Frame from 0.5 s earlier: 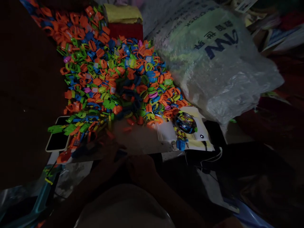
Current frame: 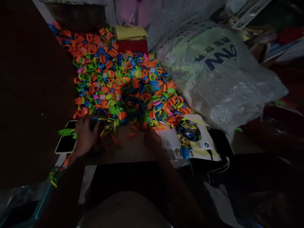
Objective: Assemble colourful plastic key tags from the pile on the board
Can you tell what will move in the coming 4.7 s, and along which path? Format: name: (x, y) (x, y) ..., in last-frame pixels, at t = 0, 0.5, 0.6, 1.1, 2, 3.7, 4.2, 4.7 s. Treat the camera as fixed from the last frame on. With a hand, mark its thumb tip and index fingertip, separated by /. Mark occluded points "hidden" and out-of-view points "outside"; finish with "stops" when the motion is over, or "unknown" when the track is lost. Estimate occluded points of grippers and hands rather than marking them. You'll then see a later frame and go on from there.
orange plastic key tag: (132, 135) (132, 135) (133, 134) (137, 150) (135, 157) (94, 129) hidden hidden
small yellow plastic insert: hidden hidden hidden (152, 158) (142, 159) hidden hidden hidden
left hand: (99, 122)/(95, 115) (132, 136)/(135, 135) (133, 138)/(136, 136) (141, 155)/(138, 149) (139, 160)/(138, 149) (102, 125)/(94, 118) unknown
right hand: (147, 136)/(144, 129) (145, 133)/(142, 130) (144, 136)/(141, 133) (152, 159)/(150, 155) (144, 161)/(141, 160) (197, 90)/(198, 86) unknown

